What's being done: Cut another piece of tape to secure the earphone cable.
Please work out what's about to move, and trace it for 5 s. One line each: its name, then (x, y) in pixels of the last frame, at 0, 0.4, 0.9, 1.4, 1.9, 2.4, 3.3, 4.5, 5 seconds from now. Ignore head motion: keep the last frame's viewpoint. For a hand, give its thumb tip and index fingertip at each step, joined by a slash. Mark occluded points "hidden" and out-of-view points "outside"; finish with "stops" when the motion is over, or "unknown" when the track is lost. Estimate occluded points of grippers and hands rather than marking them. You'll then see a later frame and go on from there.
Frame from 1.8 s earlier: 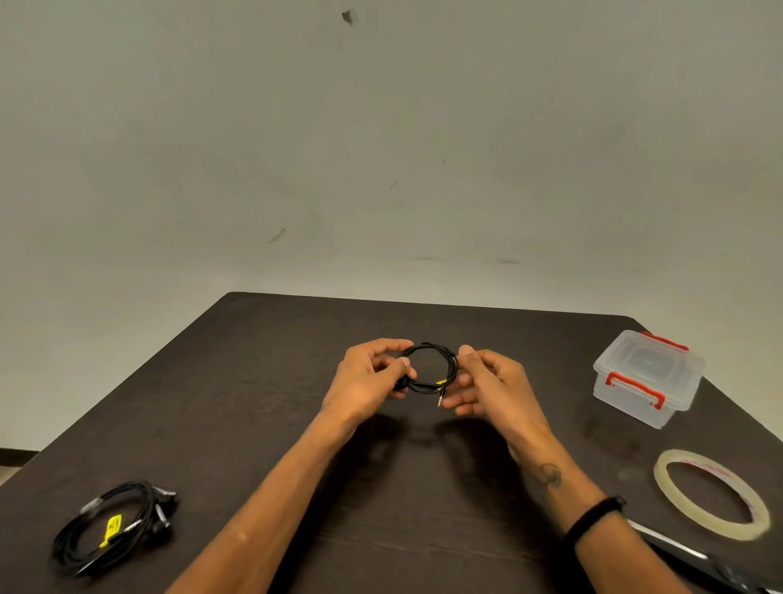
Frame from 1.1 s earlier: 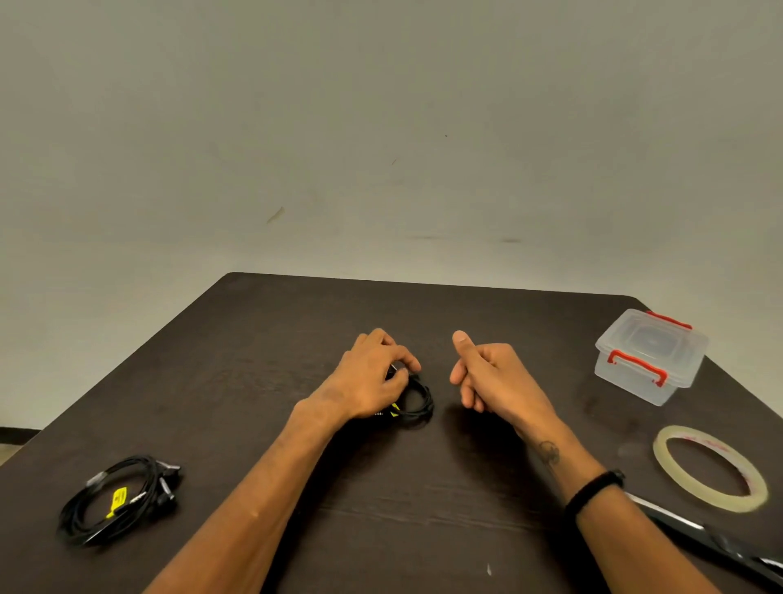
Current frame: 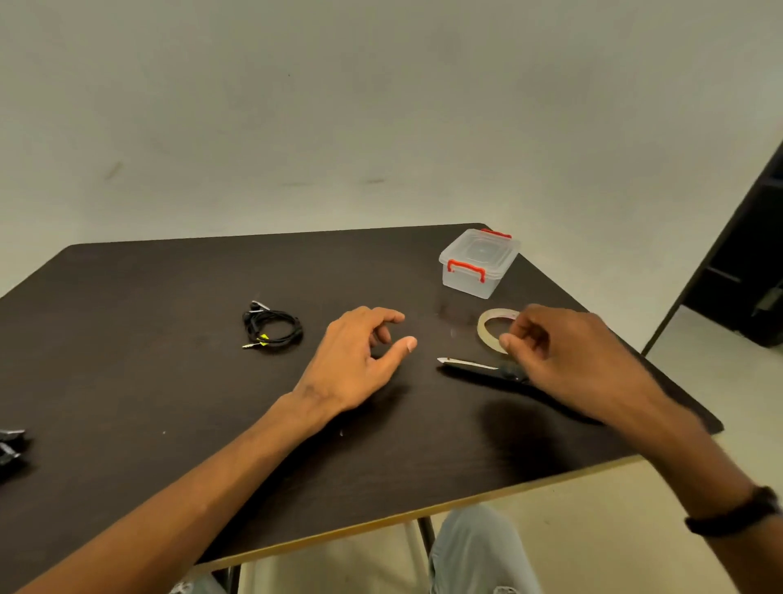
black scissors: (511, 378) (536, 383) (561, 373) (516, 285) (528, 291) (554, 306) (504, 353) (526, 377) (524, 372)
piece of clear tape: hidden hidden hidden hidden (462, 330) (463, 331) (457, 329) (443, 316) (432, 297)
left hand: (410, 340)/(403, 318) (471, 331)/(456, 313) (460, 327)/(461, 328) (460, 330)/(462, 329) (446, 322)/(452, 323) (452, 326)/(451, 324) (452, 321)/(452, 319) (437, 311)/(437, 303) (422, 297)/(431, 288)
right hand: (499, 339)/(512, 346) (566, 400)/(553, 380) (619, 394)/(582, 347) (505, 306)/(538, 291) (532, 317)/(548, 302) (533, 313)/(562, 336) (484, 331)/(498, 384) (528, 413)/(537, 376) (502, 360)/(504, 339)

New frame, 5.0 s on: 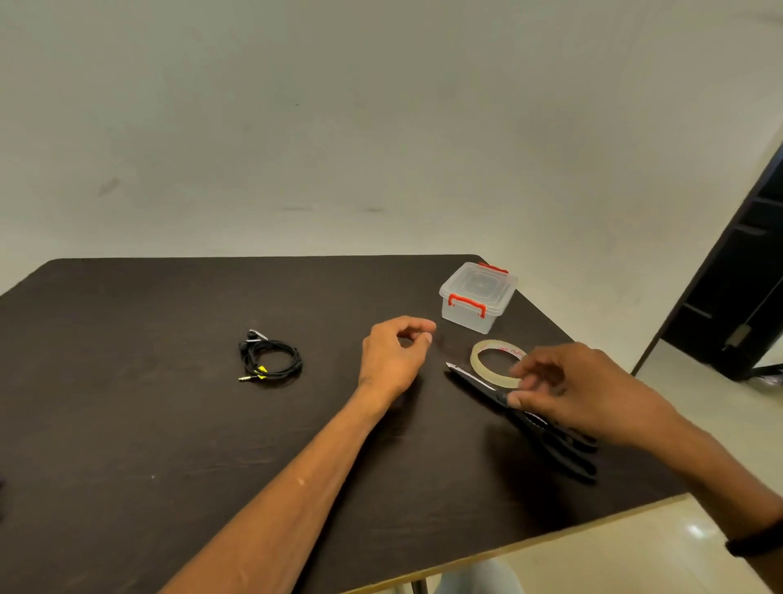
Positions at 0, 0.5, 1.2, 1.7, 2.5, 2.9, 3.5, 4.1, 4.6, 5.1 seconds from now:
black earphone cable with small yellow tag: (270, 359) (270, 359) (270, 359) (265, 356) (286, 335) (283, 332) (283, 327) (281, 321) (280, 321) (285, 317)
piece of clear tape: (436, 333) (320, 300) (289, 320) (286, 331) (300, 309) (302, 304) (312, 299) (301, 301) stops
left hand: (425, 333)/(434, 324) (310, 311)/(318, 299) (269, 337)/(271, 313) (266, 338)/(265, 339) (277, 320)/(276, 320) (280, 316)/(278, 314) (282, 307)/(282, 303) (278, 306)/(279, 301) stops
right hand: (508, 403)/(509, 381) (318, 294)/(341, 273) (298, 306)/(319, 285) (290, 320)/(310, 295) (302, 314)/(320, 271) (298, 307)/(319, 266) (297, 314)/(319, 269) (296, 314)/(303, 297) (291, 341)/(295, 321) (285, 312)/(301, 314)

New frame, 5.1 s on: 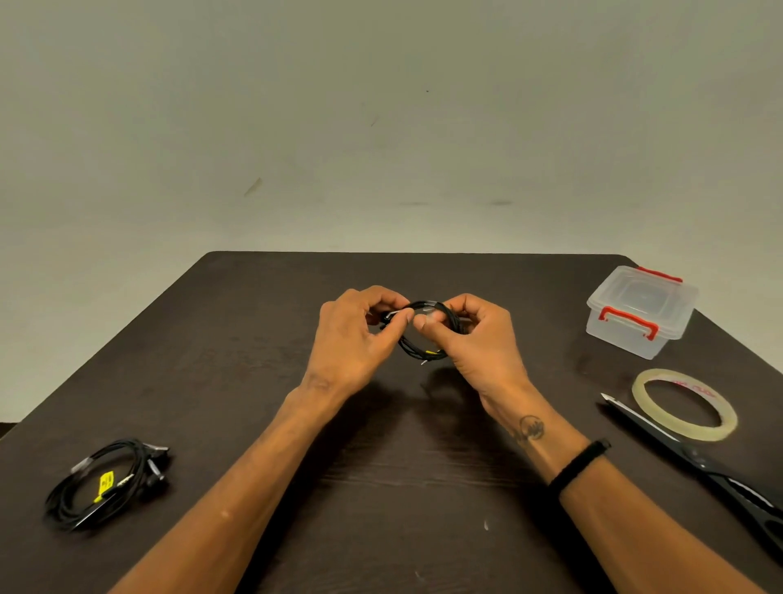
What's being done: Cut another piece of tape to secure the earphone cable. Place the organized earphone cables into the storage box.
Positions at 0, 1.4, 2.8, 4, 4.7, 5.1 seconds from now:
black earphone cable with small yellow tag: (426, 329) (416, 332) (352, 377) (228, 469) stops
piece of clear tape: (427, 307) (414, 306) (346, 355) hidden hidden hidden
left hand: (408, 311)/(408, 303) (405, 314)/(403, 304) (322, 371)/(329, 371) (466, 403)/(459, 382) (661, 318)/(647, 292) (637, 304)/(623, 301)
right hand: (415, 319)/(431, 322) (426, 314)/(425, 293) (378, 368)/(386, 361) (449, 357)/(450, 361) (693, 302)/(699, 288) (671, 297)/(693, 274)

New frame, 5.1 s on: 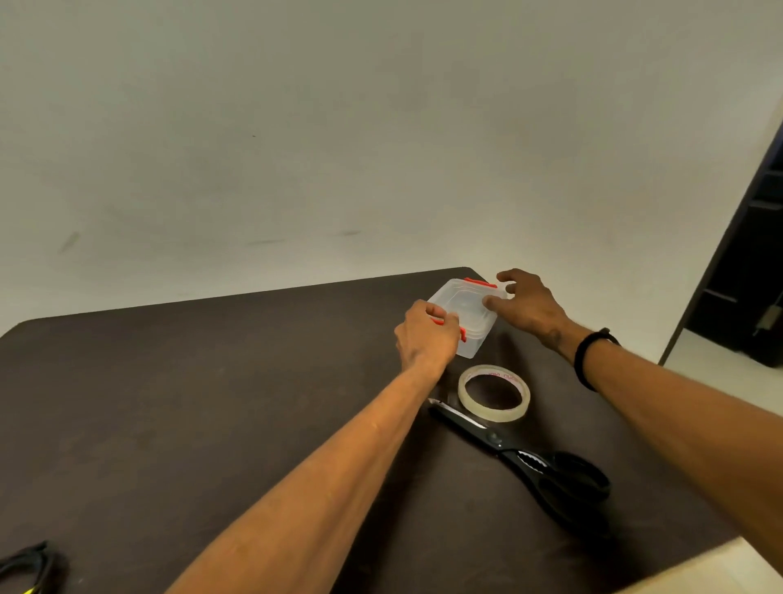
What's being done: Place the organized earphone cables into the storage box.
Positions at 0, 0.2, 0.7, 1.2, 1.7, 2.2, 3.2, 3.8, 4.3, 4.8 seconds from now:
black earphone cable with small yellow tag: (22, 571) (22, 571) (22, 571) (22, 571) (22, 571) (22, 571) (22, 571) (22, 571) (22, 571) outside
clear plastic box with red latches: (465, 323) (440, 324) (298, 403) (266, 506) (264, 524) (272, 507) stops
clear plastic lid: (465, 305) (440, 306) (289, 375) (253, 480) (245, 508) (210, 483) (132, 423) (90, 460) stops
left hand: (453, 311)/(442, 311) (417, 319)/(410, 312) (215, 379)/(199, 366) (142, 487)/(160, 513) (126, 518)/(143, 585) (66, 486)/outside (34, 424)/(10, 443) outside outside outside
right hand: (483, 301)/(499, 279) (470, 296)/(483, 278) (341, 347)/(361, 380) (344, 433)/(356, 471) (345, 461)/(351, 500) (341, 436)/(347, 458) (177, 405)/(198, 385) (94, 462)/(100, 437) outside outside

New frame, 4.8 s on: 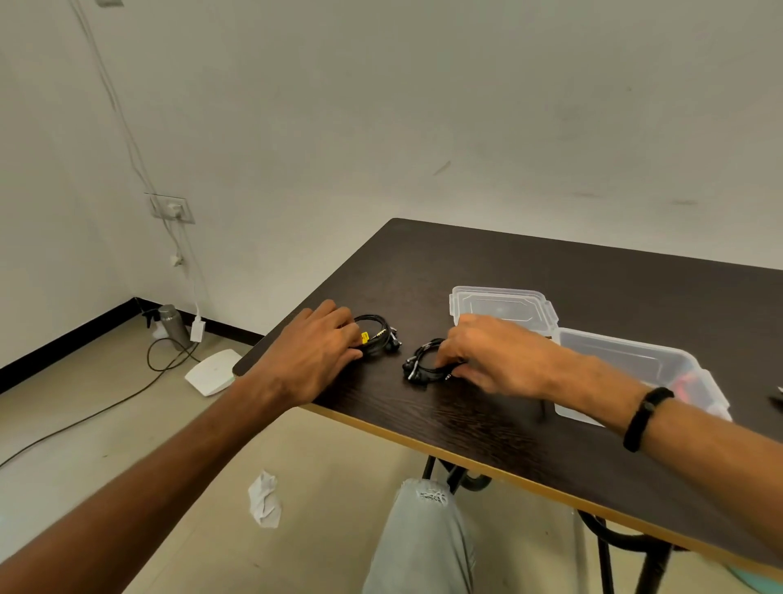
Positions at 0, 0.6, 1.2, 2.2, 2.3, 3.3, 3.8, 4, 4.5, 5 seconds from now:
black earphone cable with small yellow tag: (432, 361) (460, 328) (610, 247) (665, 362) (659, 364) (645, 383) stops
black earphone cable with large yellow tag: (367, 337) (394, 311) (540, 245) (600, 361) (600, 365) (594, 373) stops
clear plastic lid: (503, 309) (503, 309) (503, 309) (503, 309) (503, 309) (503, 309) (505, 307) (506, 307) (624, 273) (682, 335)
left hand: (367, 347)/(361, 339) (392, 319)/(380, 314) (544, 240)/(522, 239) (612, 377)/(596, 368) (619, 381)/(600, 373) (577, 311)/(570, 328) (451, 279)/(448, 308) (456, 280)/(453, 308) (552, 235)/(552, 275) (601, 337)/(590, 312)
right hand: (456, 370)/(436, 364) (483, 337)/(466, 332) (644, 270)/(623, 247) (692, 379)/(677, 362) (687, 382)/(673, 364) (656, 355)/(636, 355) (564, 303)/(565, 309) (554, 299)/(557, 308) (711, 241)/(688, 272) (746, 367)/(753, 333)

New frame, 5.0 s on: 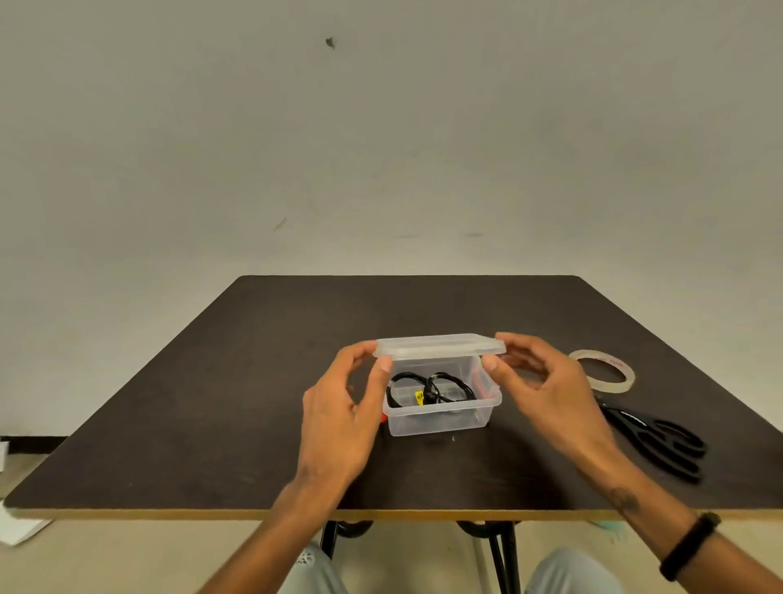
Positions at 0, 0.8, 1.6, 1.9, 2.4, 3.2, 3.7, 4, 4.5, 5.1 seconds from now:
black earphone cable with small yellow tag: (451, 388) (451, 388) (451, 388) (451, 388) (451, 388) (451, 388) (451, 388) (435, 325) (417, 264) (414, 278)
black earphone cable with large yellow tag: (411, 391) (411, 391) (411, 391) (411, 391) (411, 391) (411, 391) (411, 391) (406, 326) (392, 265) (393, 278)
clear plastic box with red latches: (439, 398) (439, 398) (436, 397) (437, 397) (437, 396) (436, 397) (435, 392) (424, 331) (406, 269) (404, 280)
clear plastic lid: (439, 347) (433, 374) (434, 372) (434, 372) (435, 372) (433, 373) (433, 366) (423, 305) (404, 249) (403, 260)
left hand: (388, 361)/(382, 341) (388, 384)/(382, 383) (392, 375)/(376, 385) (388, 376)/(364, 367) (387, 374)/(370, 362) (393, 389)/(373, 358) (402, 395)/(377, 365) (400, 332)/(380, 307) (387, 261)/(367, 250) (389, 270)/(370, 263)
right hand: (490, 360)/(496, 332) (484, 378)/(495, 380) (476, 385)/(490, 381) (476, 382)/(491, 375) (474, 381)/(488, 372) (471, 377)/(479, 370) (473, 393)/(483, 361) (448, 345)/(461, 322) (423, 272)/(435, 258) (420, 283)/(431, 272)

